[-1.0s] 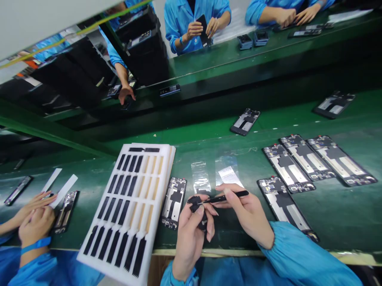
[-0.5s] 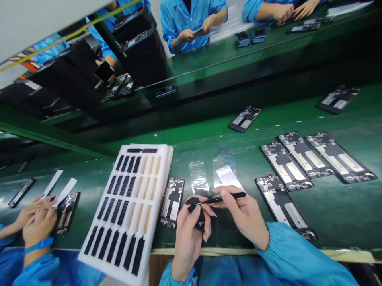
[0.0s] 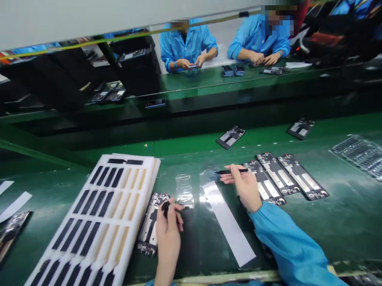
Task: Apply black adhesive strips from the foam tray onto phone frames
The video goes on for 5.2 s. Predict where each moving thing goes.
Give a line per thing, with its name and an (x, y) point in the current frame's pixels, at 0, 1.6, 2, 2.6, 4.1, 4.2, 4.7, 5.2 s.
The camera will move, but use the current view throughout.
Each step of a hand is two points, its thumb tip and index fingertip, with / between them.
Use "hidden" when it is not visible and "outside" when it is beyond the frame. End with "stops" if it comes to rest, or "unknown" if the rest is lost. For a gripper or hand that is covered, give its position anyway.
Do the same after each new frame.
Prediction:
black tweezers: (230, 172) (223, 173) (223, 176) (223, 177) (228, 184) stops
small black flat piece: (166, 208) (197, 180) (199, 181) (199, 182) (213, 209) (213, 209) stops
left hand: (174, 206)/(175, 199) (202, 179)/(205, 175) (205, 180)/(208, 179) (205, 180)/(208, 181) (199, 210)/(211, 195) stops
right hand: (229, 167)/(223, 170) (224, 170)/(218, 170) (223, 173)/(217, 173) (223, 174)/(216, 174) (228, 181)/(223, 186) (228, 181)/(222, 185) (228, 183)/(222, 186) (228, 182)/(219, 182)

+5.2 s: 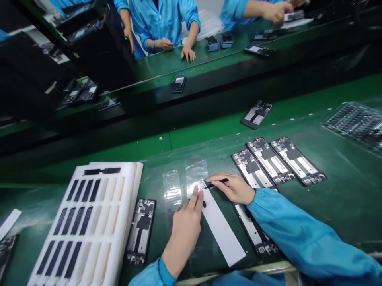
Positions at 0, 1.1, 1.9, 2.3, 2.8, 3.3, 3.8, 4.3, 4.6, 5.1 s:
black tweezers: (216, 184) (255, 191) (253, 192) (258, 187) (259, 185) (265, 181) (302, 173) (298, 175) (293, 175) hidden
small black flat piece: (204, 204) hidden (221, 201) (221, 201) (220, 202) (224, 206) hidden hidden hidden (207, 227)
black and silver phone frame: (254, 227) (254, 227) (254, 227) (254, 227) (254, 227) (254, 227) (254, 227) (254, 227) (254, 227) (247, 210)
left hand: (189, 211)/(201, 192) (213, 218)/(228, 196) (213, 213)/(228, 194) (215, 213)/(227, 194) (214, 211)/(228, 194) (223, 212)/(228, 196) (253, 250)/(276, 239) (257, 250)/(278, 238) (249, 243)/(272, 233) (205, 229)/(209, 209)
right hand: (214, 181)/(205, 181) (252, 189)/(240, 187) (253, 191)/(241, 190) (257, 183)/(243, 179) (260, 180)/(245, 176) (270, 175)/(251, 176) (333, 165)/(295, 168) (318, 165)/(288, 169) (301, 166)/(290, 168) (264, 220)/(269, 222)

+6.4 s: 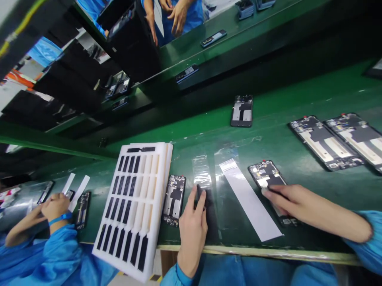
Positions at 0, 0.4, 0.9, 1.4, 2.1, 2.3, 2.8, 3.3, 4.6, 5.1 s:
black tweezers: hidden (214, 184) (212, 183) (217, 192) (228, 211) (230, 212) (232, 215) (260, 157) (247, 138) (248, 138)
small black flat piece: (198, 193) (196, 198) (194, 206) (191, 215) (197, 228) (198, 230) (201, 229) (196, 203) hidden hidden
left hand: (200, 208)/(205, 192) (197, 207)/(200, 190) (198, 207)/(201, 191) (194, 215)/(201, 202) (205, 229)/(210, 216) (206, 231)/(212, 218) (203, 222)/(211, 215) (201, 203)/(201, 191) (218, 167)/(228, 151) (219, 167)/(230, 151)
right hand: (261, 190)/(280, 207) (213, 177)/(209, 183) (208, 178)/(206, 180) unknown

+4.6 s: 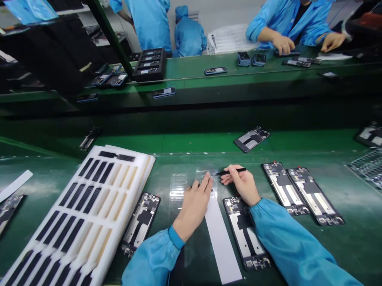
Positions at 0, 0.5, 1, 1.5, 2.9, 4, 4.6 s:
black tweezers: (230, 172) (230, 172) (231, 172) (229, 172) (246, 223) (279, 265) (232, 184)
small black flat piece: hidden hidden hidden hidden (210, 237) outside (173, 205)
left hand: (197, 193)/(210, 179) (199, 193)/(212, 178) (198, 193)/(211, 178) (200, 193)/(213, 178) (223, 252)/(230, 232) outside/(253, 266) (178, 207)/(182, 199)
right hand: (228, 165)/(225, 170) (228, 166)/(226, 171) (229, 166)/(226, 171) (228, 167)/(224, 171) (244, 218)/(233, 220) (285, 256)/(262, 256) (233, 178)/(227, 181)

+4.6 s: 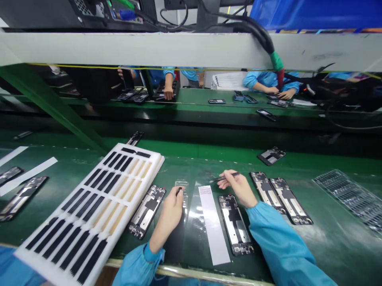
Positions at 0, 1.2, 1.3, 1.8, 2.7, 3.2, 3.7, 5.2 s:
black tweezers: (226, 177) (222, 188) (222, 188) (219, 185) (230, 184) (235, 188) (234, 188) (242, 185)
left hand: (184, 192)/(186, 189) (191, 211)/(207, 196) (191, 211)/(207, 196) (192, 211)/(206, 197) (191, 214)/(205, 197) (205, 219)/(221, 202) (206, 219)/(220, 199) (242, 245)/(246, 234)
right hand: (226, 171)/(222, 177) (219, 186)/(215, 191) (219, 186)/(215, 191) (217, 184)/(214, 189) (226, 178)/(223, 186) (231, 182)/(227, 190) (231, 182)/(227, 190) (238, 177)/(236, 185)

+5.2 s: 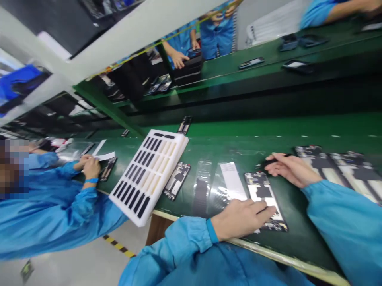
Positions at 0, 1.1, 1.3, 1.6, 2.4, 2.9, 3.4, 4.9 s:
black tweezers: (275, 160) (270, 156) (270, 156) (270, 156) (285, 194) (276, 188) hidden (282, 131)
black and silver phone frame: (264, 199) (264, 199) (264, 199) (264, 199) (265, 188) (259, 183) (252, 116) (252, 116)
black and silver phone frame: (319, 165) (319, 165) (319, 165) (319, 165) (319, 165) (319, 165) (311, 166) (252, 192)
left hand: (266, 218)/(274, 210) (263, 224)/(282, 220) (262, 223)/(282, 219) (261, 221)/(277, 219) (224, 201)/(232, 196) (251, 225)/(268, 215) (197, 183)/(200, 180) (198, 192)/(205, 180)
right hand: (269, 151)/(266, 160) (266, 149)/(265, 156) (266, 147)/(266, 155) (266, 148)/(265, 155) (271, 192)/(283, 199) (273, 188)/(277, 193) (290, 137)/(304, 140) (272, 128)/(273, 142)

